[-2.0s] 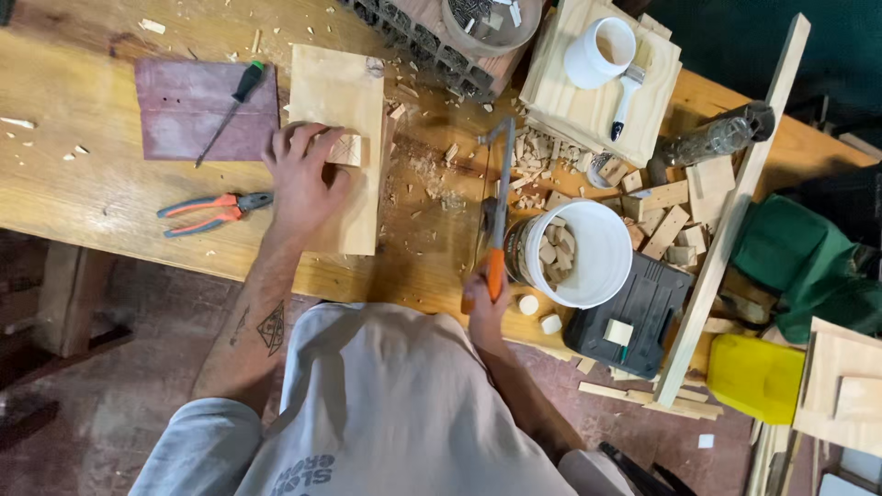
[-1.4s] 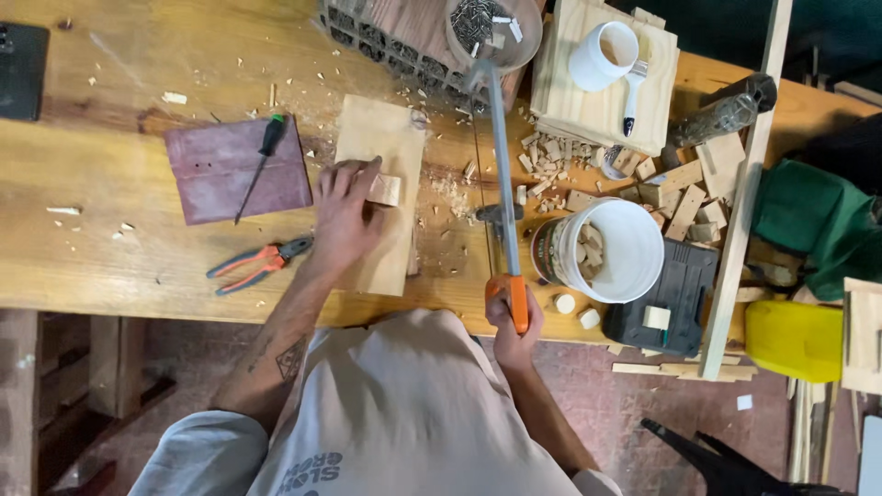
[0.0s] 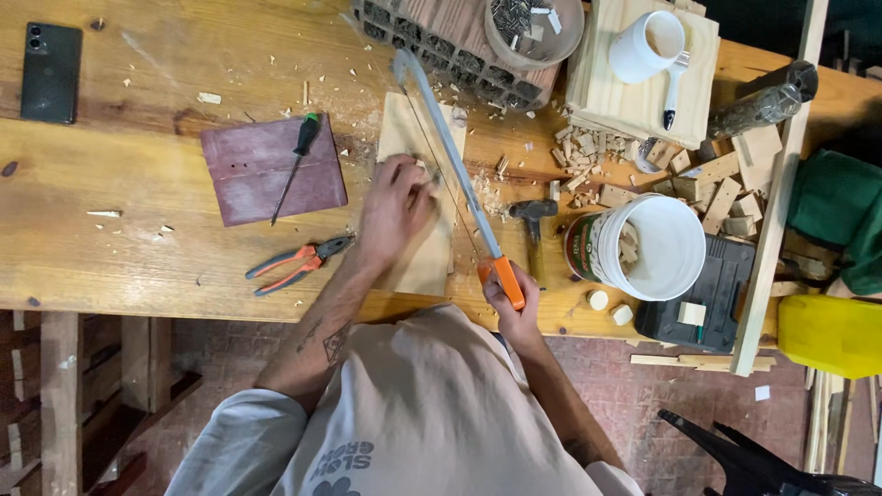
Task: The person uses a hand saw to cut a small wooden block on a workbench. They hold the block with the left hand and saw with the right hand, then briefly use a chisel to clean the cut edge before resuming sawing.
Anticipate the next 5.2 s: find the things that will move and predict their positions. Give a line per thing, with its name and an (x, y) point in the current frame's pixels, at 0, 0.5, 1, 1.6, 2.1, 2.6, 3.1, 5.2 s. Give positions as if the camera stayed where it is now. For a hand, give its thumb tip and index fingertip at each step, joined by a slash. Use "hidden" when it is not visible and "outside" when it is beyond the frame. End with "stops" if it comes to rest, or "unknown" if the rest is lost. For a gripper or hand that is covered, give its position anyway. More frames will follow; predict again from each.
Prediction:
hacksaw with orange handle: (460, 182) (459, 179) (454, 175) (442, 141) (446, 132) (452, 153) (461, 183) (435, 116)
left hand: (440, 195)/(426, 176) (427, 186)/(402, 175) (431, 182)/(395, 177) (429, 183)/(398, 192) (425, 180)/(397, 186) (427, 182)/(400, 185) (427, 179)/(402, 184) (427, 186)/(399, 177)
right hand: (486, 287)/(491, 290) (489, 289)/(492, 289) (486, 281)/(490, 284) (475, 246)/(476, 247) (471, 247)/(474, 252) (484, 257)/(489, 260) (491, 280)/(496, 291) (466, 226)/(470, 228)

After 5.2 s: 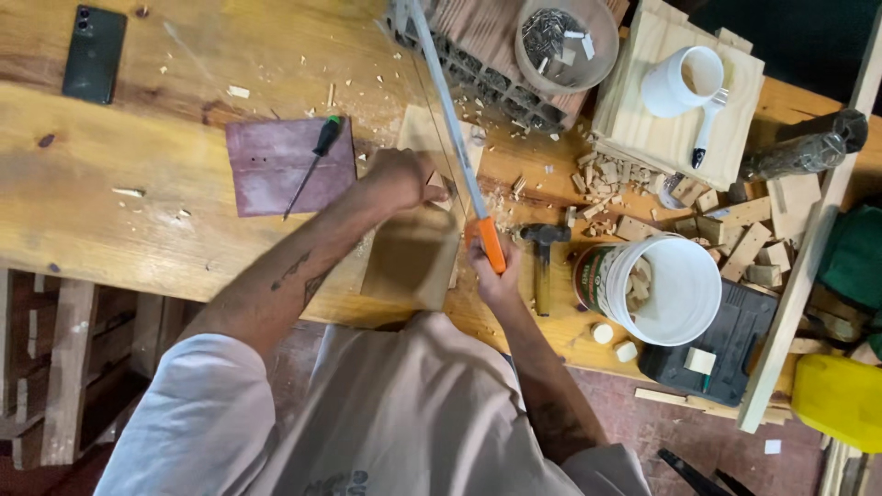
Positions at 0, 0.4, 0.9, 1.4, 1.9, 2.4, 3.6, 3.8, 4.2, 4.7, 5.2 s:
hacksaw with orange handle: (453, 135) (452, 134) (451, 133) (462, 139) (472, 168) (474, 177) (465, 194) (460, 162) (464, 168) (484, 191) (464, 160)
left hand: (441, 200)/(414, 188) (456, 223)/(424, 190) (462, 216)/(424, 191) (450, 216)/(423, 192) (454, 213)/(422, 189) (442, 223)/(424, 196) (449, 218)/(439, 198) stops
right hand: (472, 247)/(477, 251) (466, 249)/(472, 257) (471, 255)/(475, 262) (473, 262)/(479, 276) (484, 277)/(491, 283) (492, 291)/(501, 303) (481, 300)/(487, 306) (473, 280)/(479, 291) (477, 288)/(483, 294) (511, 298)/(513, 297) (478, 280)/(484, 283)

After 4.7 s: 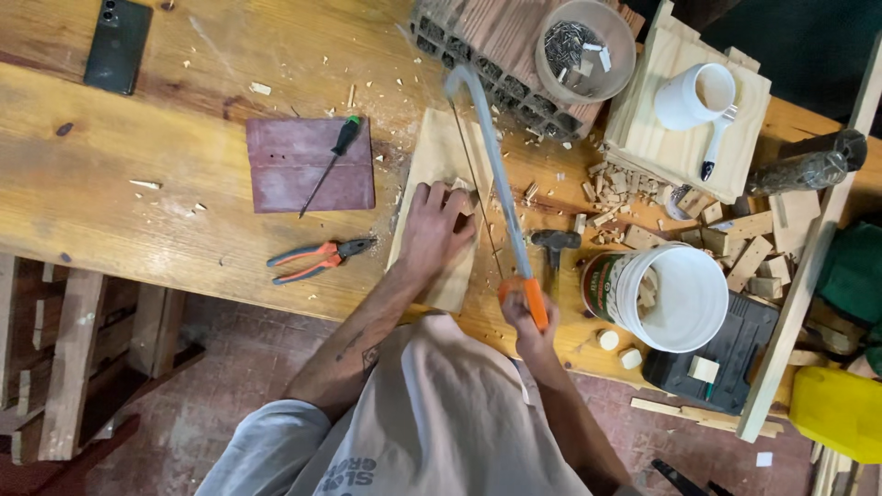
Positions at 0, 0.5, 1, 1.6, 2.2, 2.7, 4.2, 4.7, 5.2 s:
hacksaw with orange handle: (502, 193) (486, 161) (483, 191) (484, 219) (477, 180) (488, 225) (473, 164) (482, 220) (479, 179)
left hand: (473, 217)/(465, 199) (471, 216)/(463, 198) (470, 223)/(464, 205) (470, 231)/(460, 216) (471, 232)/(464, 215) (468, 227)/(458, 208) (471, 231)/(472, 218) (472, 232)/(465, 210) (474, 230)/(465, 212)
right hand: (526, 299)/(527, 298) (495, 280)/(502, 283) (526, 294)/(527, 306) (525, 335)/(537, 327) (511, 290)/(508, 305) (508, 334)/(510, 339) (489, 287)/(504, 285) (495, 323)/(501, 327) (520, 284)/(518, 302)

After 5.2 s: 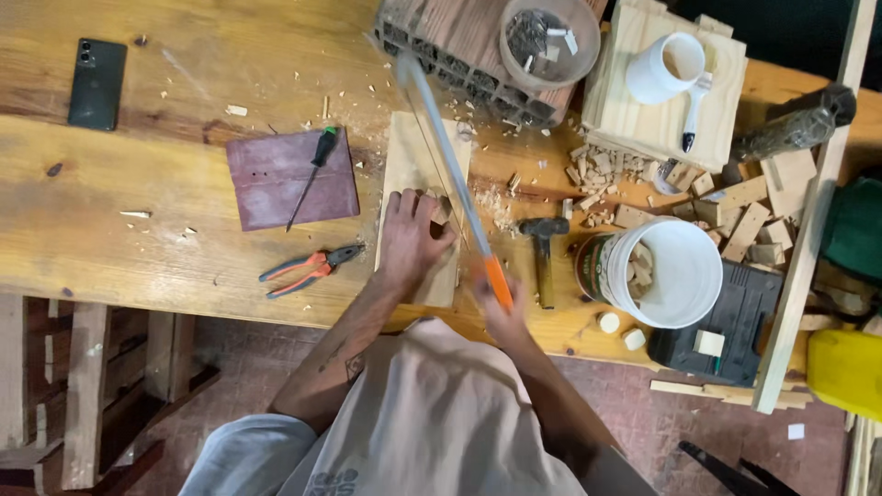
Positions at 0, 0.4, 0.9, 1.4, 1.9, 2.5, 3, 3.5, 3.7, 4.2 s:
hacksaw with orange handle: (456, 182) (450, 203) (446, 178) (430, 147) (434, 141) (446, 182) (471, 229) (420, 136) (428, 139) (454, 204)
left hand: (448, 231)/(437, 214) (446, 222)/(433, 206) (445, 226)/(434, 208) (446, 226)/(434, 205) (436, 211)/(434, 204) stops
right hand: (507, 281)/(506, 300) (478, 313)/(482, 315) (494, 271)/(498, 284) (465, 249)/(475, 261) (466, 246)/(475, 260) (485, 289)/(487, 288) (509, 324)/(520, 337) (457, 237)/(465, 246) (470, 244)/(483, 251) (521, 285)/(499, 285)

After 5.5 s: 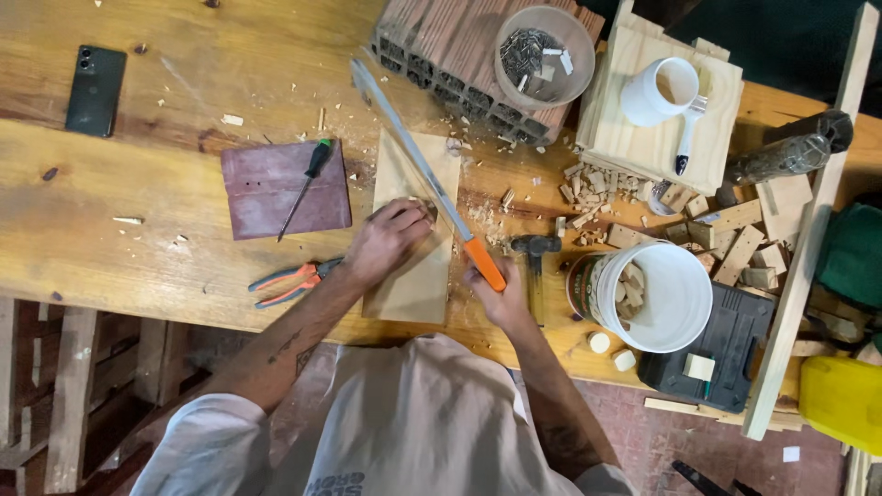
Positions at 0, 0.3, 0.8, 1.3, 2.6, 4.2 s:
hacksaw with orange handle: (429, 176) (416, 163) (423, 153) (452, 197) (454, 224) (429, 165)
right hand: (467, 271)/(470, 276) (454, 262)/(463, 272) (472, 253)/(477, 254) (485, 298)/(489, 301) (495, 312)/(511, 301) (509, 262)/(504, 277)

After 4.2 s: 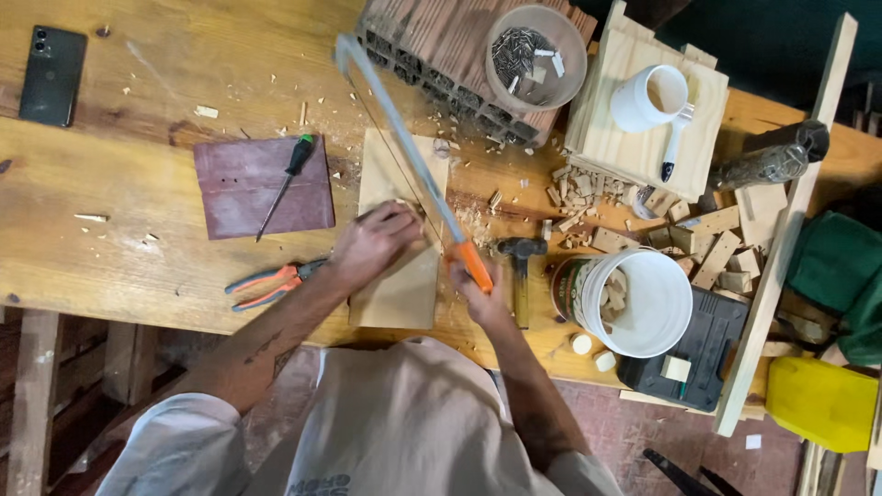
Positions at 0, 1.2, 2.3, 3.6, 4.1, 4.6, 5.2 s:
hacksaw with orange handle: (416, 165) (445, 206) (422, 175) (453, 233) (422, 166) (437, 163) (433, 184)
small wooden block: (412, 212) (400, 184) (408, 215) (406, 215) (411, 219) (410, 226) (412, 237)
left hand: (418, 232)/(422, 231) (399, 206)/(403, 205) (413, 218)/(384, 207) (418, 205)/(385, 219) (414, 211)/(391, 216) (415, 218)/(391, 221) (421, 228)/(403, 223)
right hand: (495, 267)/(490, 281) (485, 310)/(484, 308) (454, 281)/(466, 283) (473, 333)/(474, 338) (440, 268)/(446, 263) (444, 279)/(448, 284) (443, 298)/(445, 300)

